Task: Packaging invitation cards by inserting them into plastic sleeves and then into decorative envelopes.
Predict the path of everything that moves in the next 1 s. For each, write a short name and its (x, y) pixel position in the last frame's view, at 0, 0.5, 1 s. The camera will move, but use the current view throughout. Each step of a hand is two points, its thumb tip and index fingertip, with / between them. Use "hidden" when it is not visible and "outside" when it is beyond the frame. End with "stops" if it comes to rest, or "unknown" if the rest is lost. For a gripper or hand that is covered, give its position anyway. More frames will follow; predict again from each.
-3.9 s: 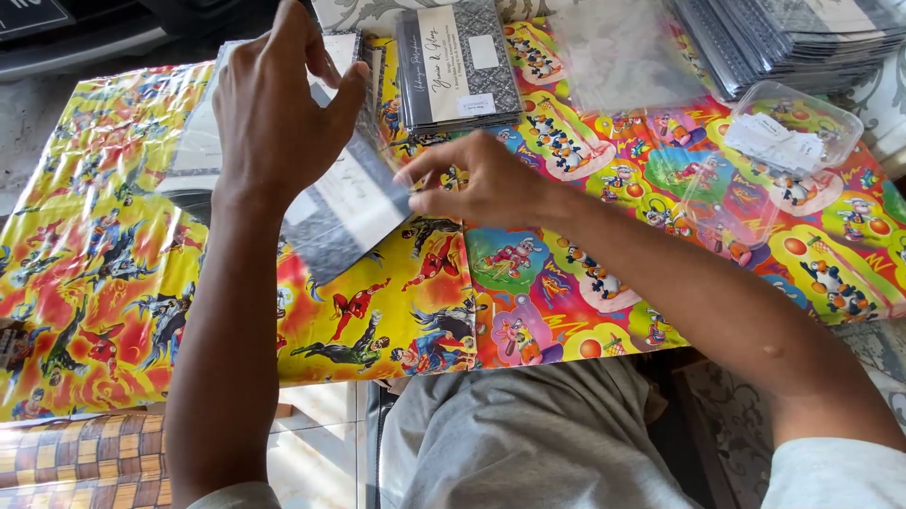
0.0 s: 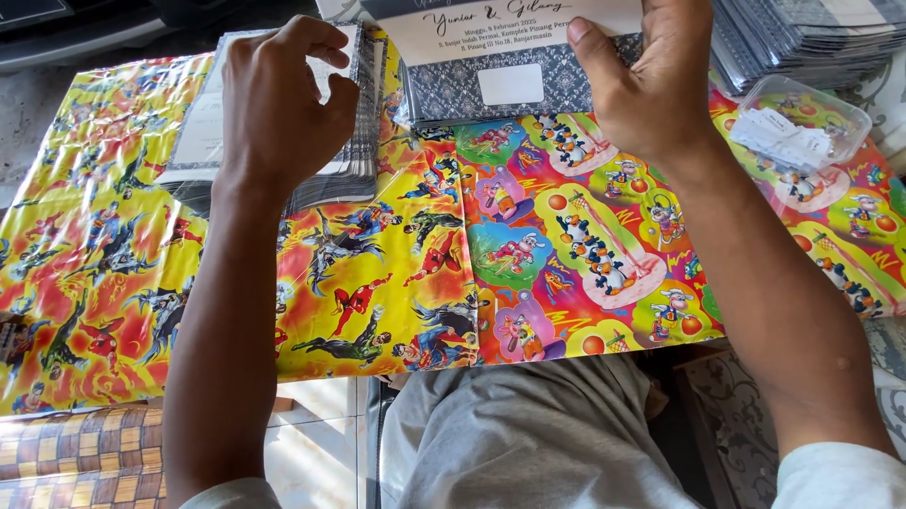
left hand: (334, 80)/(345, 52) (335, 82)/(348, 52) (340, 95)/(326, 76)

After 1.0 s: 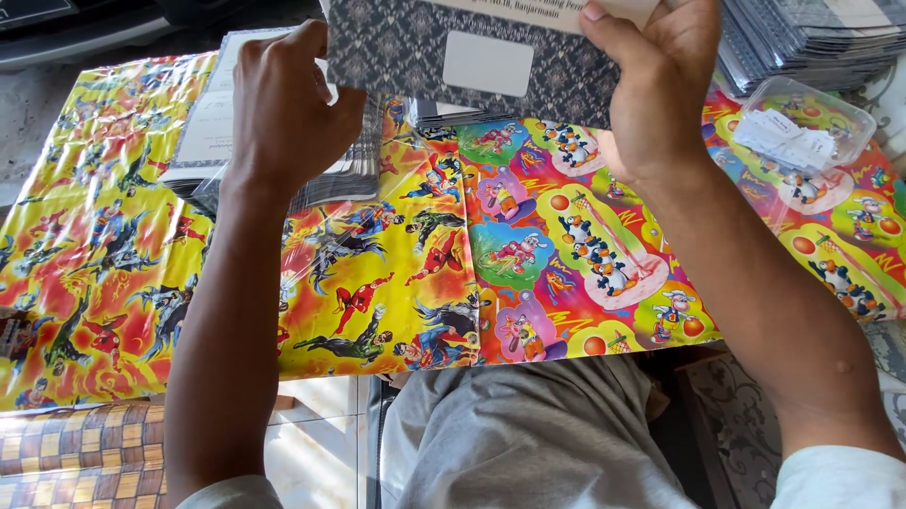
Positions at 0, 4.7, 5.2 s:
navy and cream invitation card: (488, 21) (528, 100) (512, 108)
clear plastic sleeve: (297, 153) (356, 169) (345, 179)
left hand: (342, 96)/(328, 77) (406, 125)/(417, 80) (409, 96)/(410, 100)
right hand: (581, 21)/outside (576, 44)/(579, 16) (552, 55)/(550, 12)

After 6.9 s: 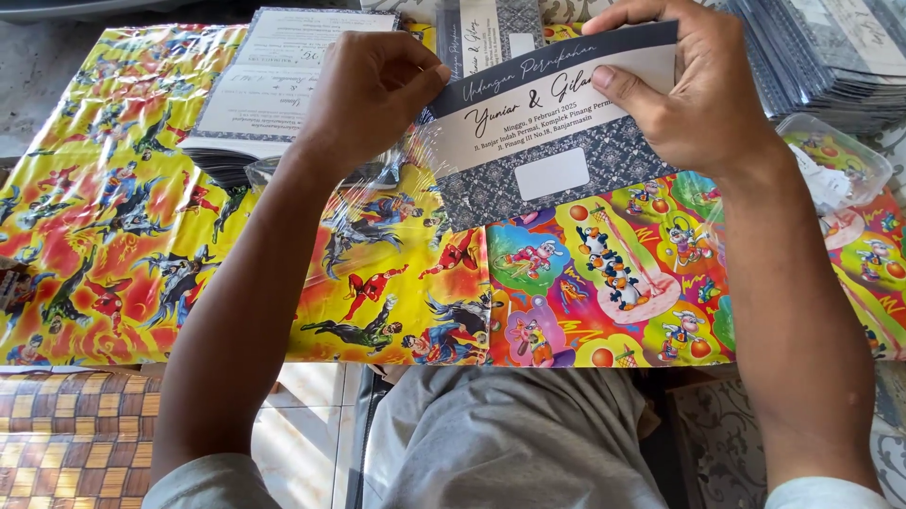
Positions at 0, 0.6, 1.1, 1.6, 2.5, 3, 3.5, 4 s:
navy and cream invitation card: (549, 124) (552, 105) (541, 113) (530, 112) (474, 112) (437, 136) (437, 131) (445, 127)
clear plastic sleeve: (361, 191) (367, 161) (405, 146) (423, 134) (432, 119) (435, 135) (437, 132) (445, 127)
left hand: (447, 70)/(449, 81) (492, 176)/(452, 7) (502, 228)/(501, 44) (508, 213)/(498, 37) (508, 195)/(492, 30) (510, 204)/(502, 37) (513, 201)/(500, 33) (520, 210)/(512, 45)
right hand: (589, 72)/(594, 39) (597, 64)/(604, 23) (583, 70)/(597, 24) (584, 59)/(584, 24) (581, 58)/(585, 28) (539, 110)/(536, 59) (565, 88)/(558, 84) (544, 86)/(528, 75)

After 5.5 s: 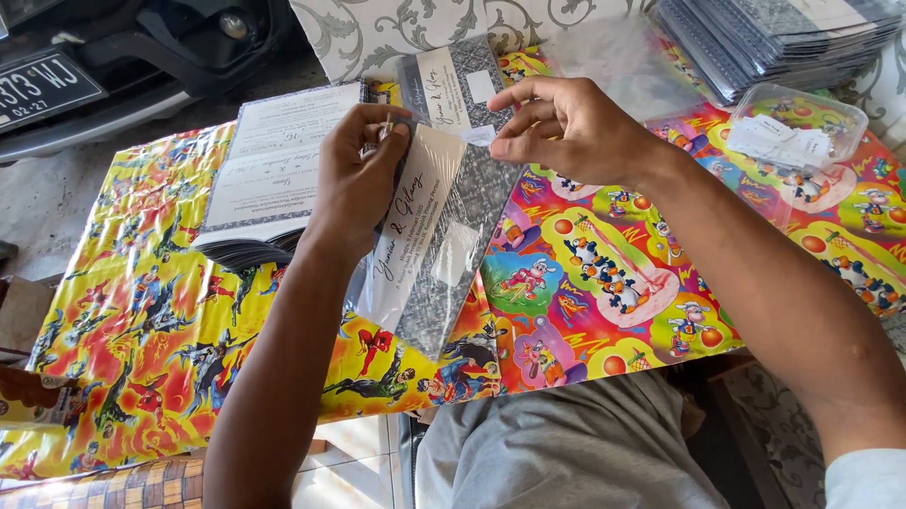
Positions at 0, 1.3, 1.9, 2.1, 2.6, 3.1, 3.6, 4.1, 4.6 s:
navy and cream invitation card: (439, 233) (520, 263) stops
clear plastic sleeve: (439, 233) (518, 259) (519, 256) (521, 257) (519, 253) (522, 256) stops
left hand: (403, 124)/(411, 120) (445, 182)/(443, 174) (436, 190)/(446, 180) (439, 193)/(450, 183) (434, 192)/(455, 168) (433, 197)/(454, 174) (439, 198)/(453, 183) (444, 202)/(453, 202) (442, 211)/(449, 211)
right hand: (497, 150)/(488, 112) (513, 164)/(502, 133) (520, 171)/(517, 162) (520, 176)/(514, 167) (520, 179)/(513, 172) (516, 178)/(510, 177) (519, 181)/(515, 180) (520, 180)/(520, 180) (526, 176)/(527, 181)

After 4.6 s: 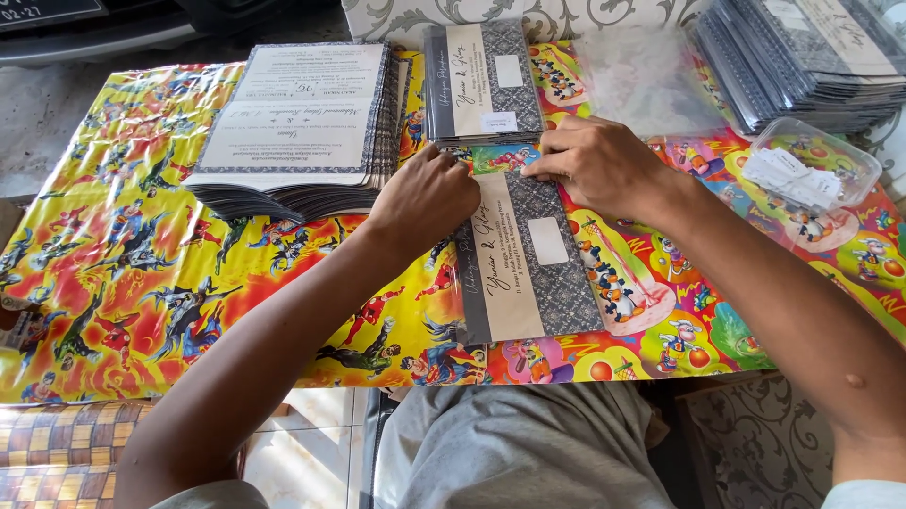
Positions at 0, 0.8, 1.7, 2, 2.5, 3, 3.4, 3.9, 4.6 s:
left hand: (449, 192)/(456, 192) (435, 208)/(458, 195) (427, 217)/(466, 180) (415, 220)/(465, 179) (435, 220)/(458, 174) (429, 213)/(454, 180) (436, 213)/(458, 183) stops
right hand: (541, 170)/(541, 175) (558, 177)/(546, 186) (487, 165)/(504, 155) (470, 179)/(481, 160) (472, 183)/(476, 165) (464, 175)/(473, 163) (466, 171)/(480, 154) (481, 179)/(496, 163) (503, 190)/(540, 164)

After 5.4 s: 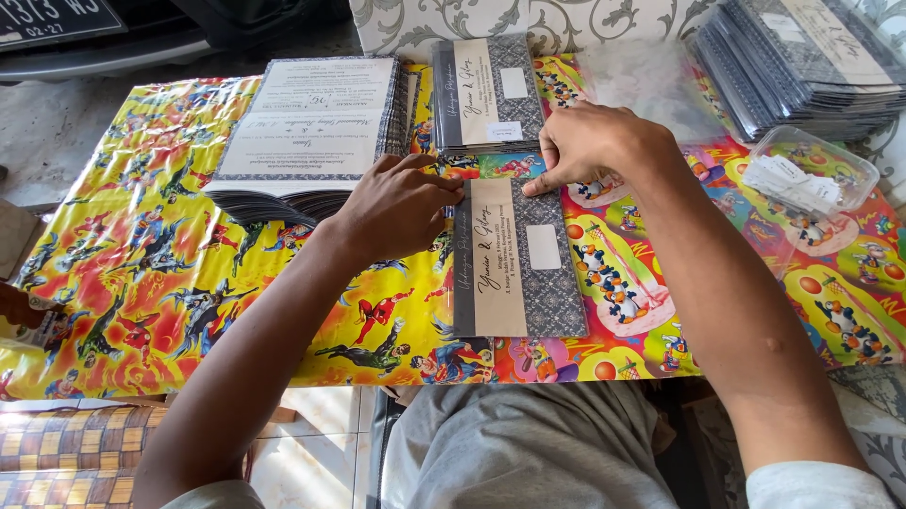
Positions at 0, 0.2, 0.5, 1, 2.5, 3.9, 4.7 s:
navy and cream invitation card: (518, 254) (517, 257) (517, 257) (516, 257) (514, 256) (502, 260) (491, 153)
clear plastic sleeve: (518, 254) (517, 257) (517, 257) (516, 257) (514, 256) (502, 260) (491, 153)
left hand: (443, 212)/(464, 198) (442, 214)/(464, 203) (430, 206)/(461, 198) (438, 216)/(465, 196) (421, 207)/(463, 193) (438, 209)/(468, 192) (467, 219)/(458, 135)
right hand: (535, 194)/(560, 180) (536, 196)/(563, 186) (537, 196)/(565, 185) (525, 186)/(565, 179) (498, 197)/(528, 187) (543, 188)/(563, 176) (538, 123)/(544, 89)

